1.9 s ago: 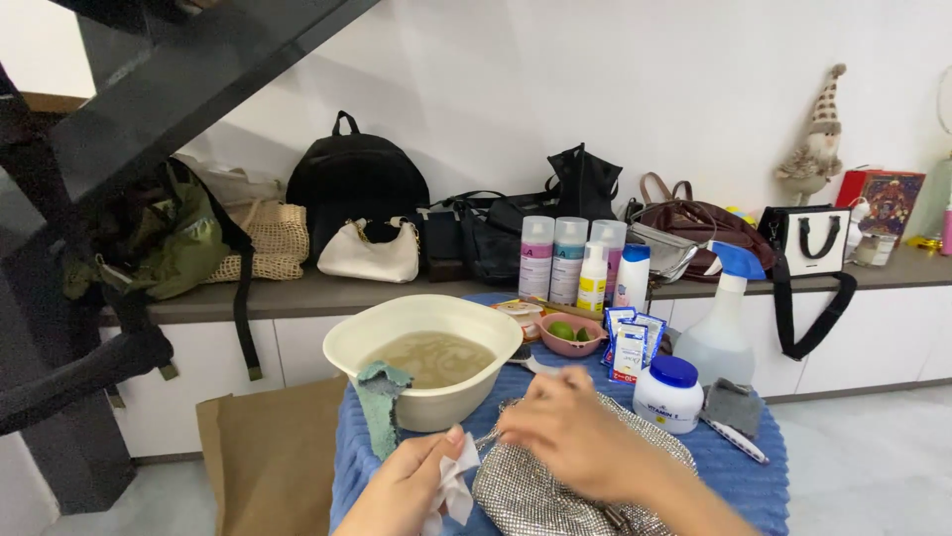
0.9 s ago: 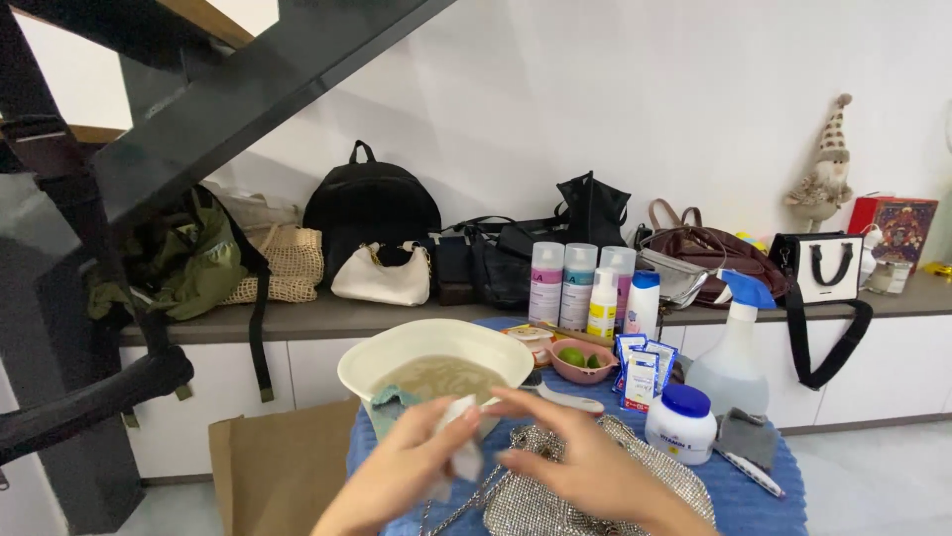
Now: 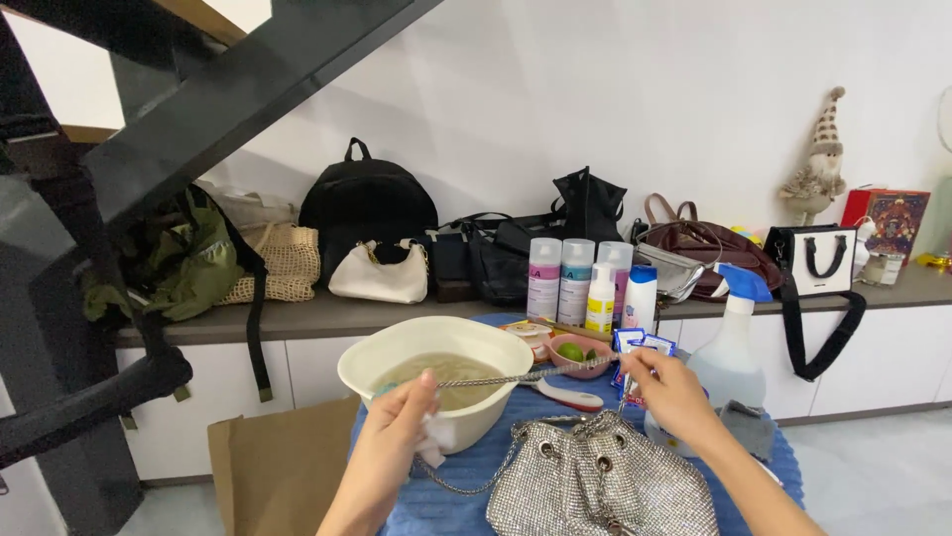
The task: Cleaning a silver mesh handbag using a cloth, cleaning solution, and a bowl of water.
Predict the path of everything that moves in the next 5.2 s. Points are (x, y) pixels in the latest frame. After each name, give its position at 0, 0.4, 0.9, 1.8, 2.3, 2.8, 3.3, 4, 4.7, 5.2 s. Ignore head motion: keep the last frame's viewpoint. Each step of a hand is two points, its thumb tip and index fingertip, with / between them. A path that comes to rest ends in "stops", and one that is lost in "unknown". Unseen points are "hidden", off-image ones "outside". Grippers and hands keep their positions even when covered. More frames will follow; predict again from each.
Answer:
silver mesh handbag with chain strap: (598, 482) (577, 492) (595, 478) (613, 464) (605, 465) stops
white cleaning wipe: (428, 439) (531, 416) (491, 413) (562, 385) (579, 357) (569, 364) (554, 333) (539, 339) (560, 383) (569, 313)
left hand: (428, 380)/(446, 418) (527, 378)/(548, 408) (491, 380)/(503, 406) (566, 387)/(554, 400) (580, 338)/(604, 351) (574, 370)/(590, 374) (560, 379)/(573, 333) (571, 372)/(555, 322) (571, 378)/(581, 399) (592, 342)/(592, 321)
right hand: (628, 363)/(621, 373) (549, 386)/(529, 390) (666, 308)/(664, 343) (693, 196)/(676, 180) (641, 264)/(613, 249) (701, 195)/(679, 187) (563, 438)/(555, 408) (573, 347)/(567, 350) (576, 287)/(566, 267) (594, 405)/(563, 368)

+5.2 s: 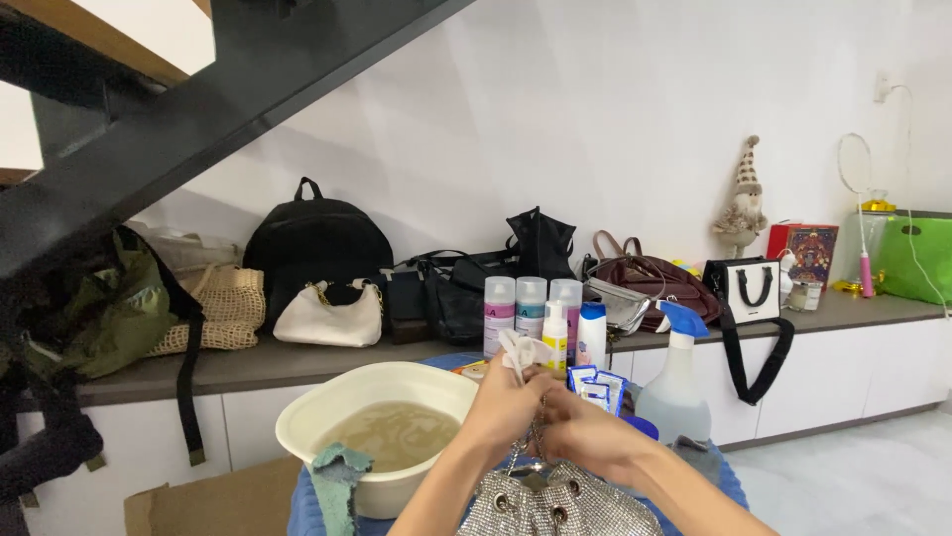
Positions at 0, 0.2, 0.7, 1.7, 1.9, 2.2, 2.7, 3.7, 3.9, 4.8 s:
silver mesh handbag with chain strap: (558, 509) (558, 514) (562, 510) (580, 500) (573, 505) (538, 515) (554, 514) (579, 511) (569, 514) (537, 492)
white cleaning wipe: (521, 351) (534, 352) (502, 412) (544, 392) (532, 367) (542, 368) (493, 371) (562, 414) (543, 373) (546, 232)
left hand: (544, 380)/(543, 359) (553, 388)/(558, 361) (506, 411)/(506, 436) (563, 418)/(554, 390) (557, 385)/(548, 372) (560, 384)/(556, 379) (513, 366)/(486, 400) (564, 417)/(574, 432) (550, 381)/(563, 396) (555, 229)/(566, 232)
right hand: (549, 446)/(517, 409) (519, 458)/(509, 446) (532, 400)/(522, 385) (573, 405)/(569, 423) (580, 419)/(573, 432) (525, 464)/(544, 428) (536, 407)/(520, 403) (530, 349)/(528, 367) (554, 351)/(548, 375) (541, 449)/(542, 452)

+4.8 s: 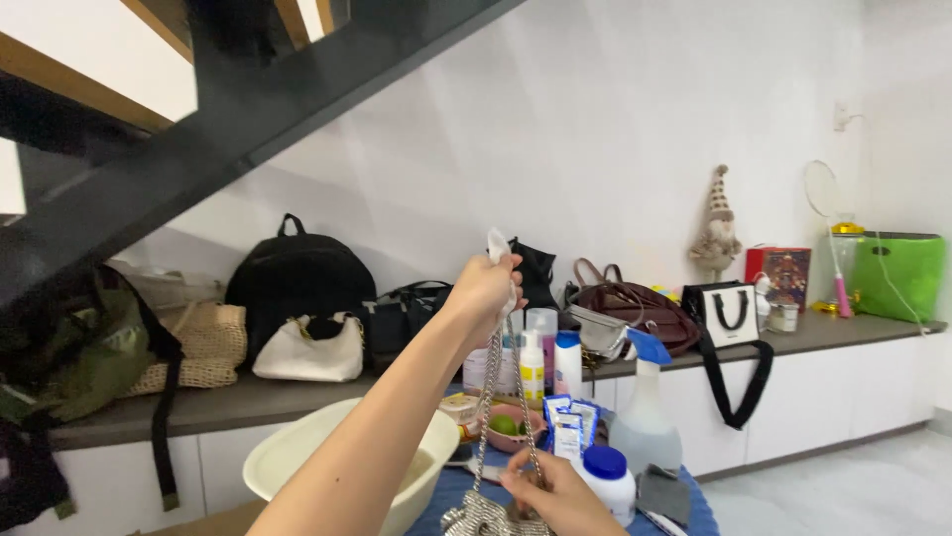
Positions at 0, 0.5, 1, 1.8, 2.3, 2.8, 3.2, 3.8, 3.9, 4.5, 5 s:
silver mesh handbag with chain strap: (495, 521) (497, 444) (492, 438) (543, 419) (489, 465) (529, 532) outside outside outside outside outside
white cleaning wipe: (500, 261) (481, 236) (436, 124) (456, 359) (472, 423) (499, 444) (437, 464) (488, 452) (489, 477) (445, 478) (488, 448)
left hand: (507, 258)/(519, 261) (485, 226)/(498, 233) (435, 97)/(456, 104) (459, 350)/(443, 417) (449, 404)/(492, 402) (506, 435)/(512, 452) (430, 457)/(456, 460) (454, 424)/(480, 421) (473, 431)/(500, 435) (466, 417)/(482, 426) (476, 399)/(514, 390)

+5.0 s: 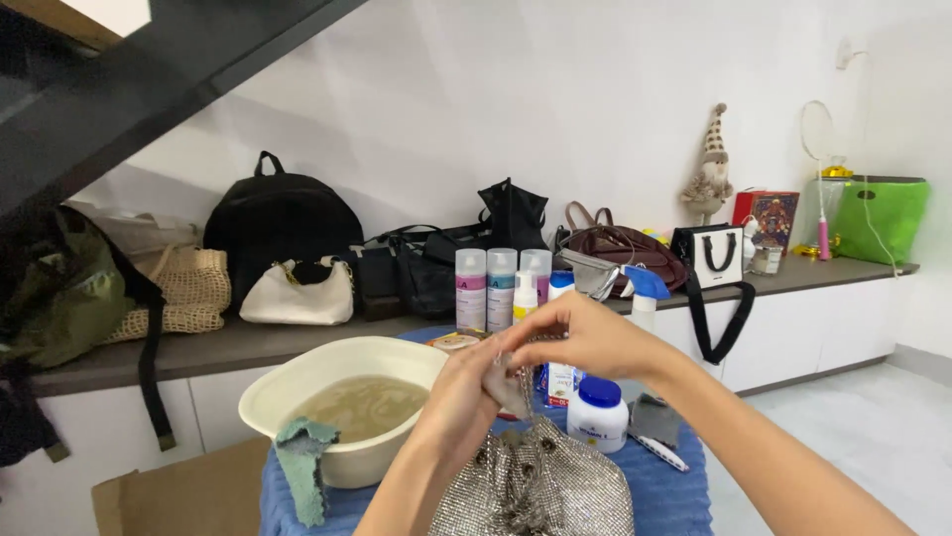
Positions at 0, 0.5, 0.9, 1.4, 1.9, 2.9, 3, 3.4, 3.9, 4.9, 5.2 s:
silver mesh handbag with chain strap: (535, 484) (547, 496) (538, 494) (530, 486) (533, 477) (537, 473) (535, 473) (545, 504) (516, 525) (521, 515) (510, 517)
white cleaning wipe: (506, 387) (530, 372) (467, 419) (493, 277) (502, 304) (471, 405) (463, 404) (522, 423) (464, 469) (421, 529) outside
left hand: (493, 339)/(531, 331) (536, 359)/(562, 367) (477, 414)/(487, 408) (497, 268)/(513, 264) (513, 282)/(524, 284) (466, 392)/(478, 345) (460, 383)/(481, 344) (506, 384)/(515, 330) (463, 470)/(473, 438) (446, 456)/(459, 465) (445, 454)/(459, 461)
right hand: (519, 364)/(501, 356) (535, 305)/(531, 298) (661, 281)/(661, 277) (559, 374)/(555, 348) (527, 334)/(526, 364) (514, 349)/(492, 352) (514, 383)/(496, 376) (519, 418)/(502, 388) (488, 486)/(474, 471) outside outside

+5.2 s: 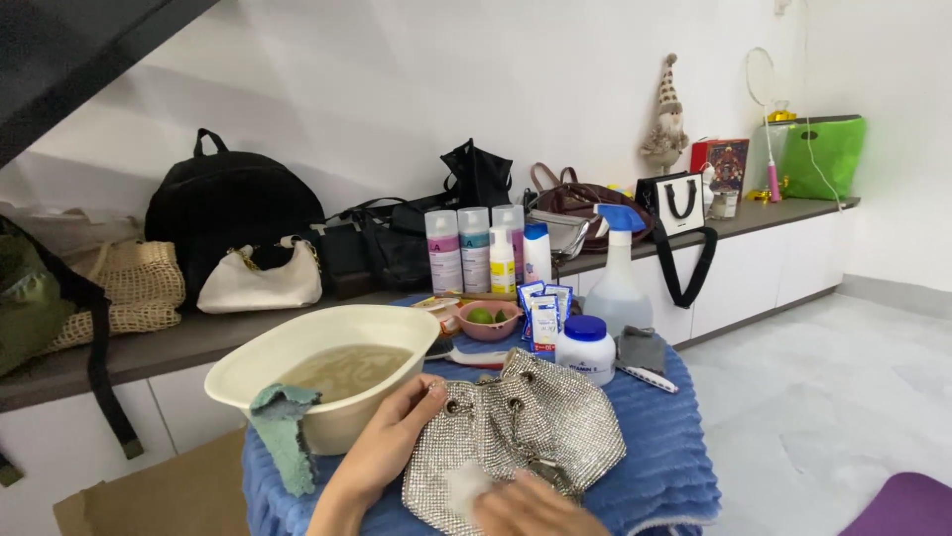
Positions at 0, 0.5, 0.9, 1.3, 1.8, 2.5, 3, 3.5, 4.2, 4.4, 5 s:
silver mesh handbag with chain strap: (513, 439) (531, 441) (528, 430) (522, 427) (512, 430) (515, 428) (514, 432) (513, 438) (552, 411) (542, 420) (531, 435)
white cleaning wipe: (467, 488) (523, 492) (510, 475) (462, 445) (490, 441) (493, 424) (484, 365) (562, 453) (630, 412) (594, 375) (557, 428)
left hand: (439, 390)/(454, 397) (516, 422)/(469, 406) (514, 407)/(469, 399) (481, 397)/(484, 392) (477, 384)/(487, 407) (476, 379)/(481, 424) (477, 381)/(463, 434) (478, 383)/(483, 431) (539, 390)/(529, 352) (531, 382)/(527, 357) (511, 355)/(514, 380)
right hand: (498, 519)/(482, 502) (541, 517)/(534, 504) (535, 498)/(525, 486) (489, 478)/(474, 433) (519, 470)/(499, 436) (516, 477)/(497, 423) (458, 469)/(490, 387) (568, 493)/(579, 468) (662, 440)/(647, 417) (638, 432)/(615, 396) (601, 475)/(568, 448)

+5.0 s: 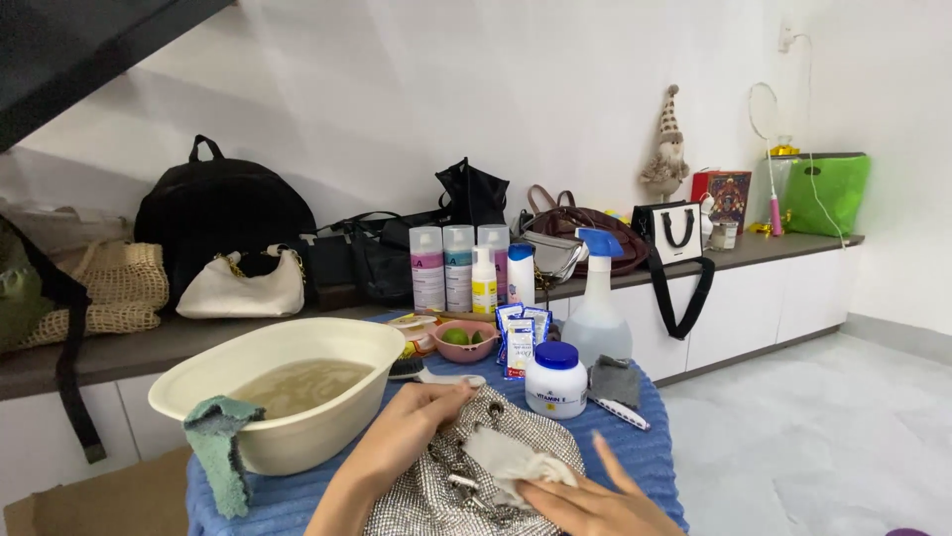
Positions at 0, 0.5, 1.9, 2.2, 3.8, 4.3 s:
white cleaning wipe: (513, 462) (474, 418) (538, 467) (532, 492) (588, 494) (518, 501)
left hand: (461, 381)/(466, 408) (448, 398)/(463, 401) (470, 430)/(484, 413) (474, 425)/(486, 412) (421, 444)/(432, 433) (413, 449)/(423, 434)
right hand: (556, 517)/(522, 484) (514, 510)/(449, 432) (560, 509)/(538, 493) (564, 530)/(553, 521) (617, 530)/(630, 502) outside

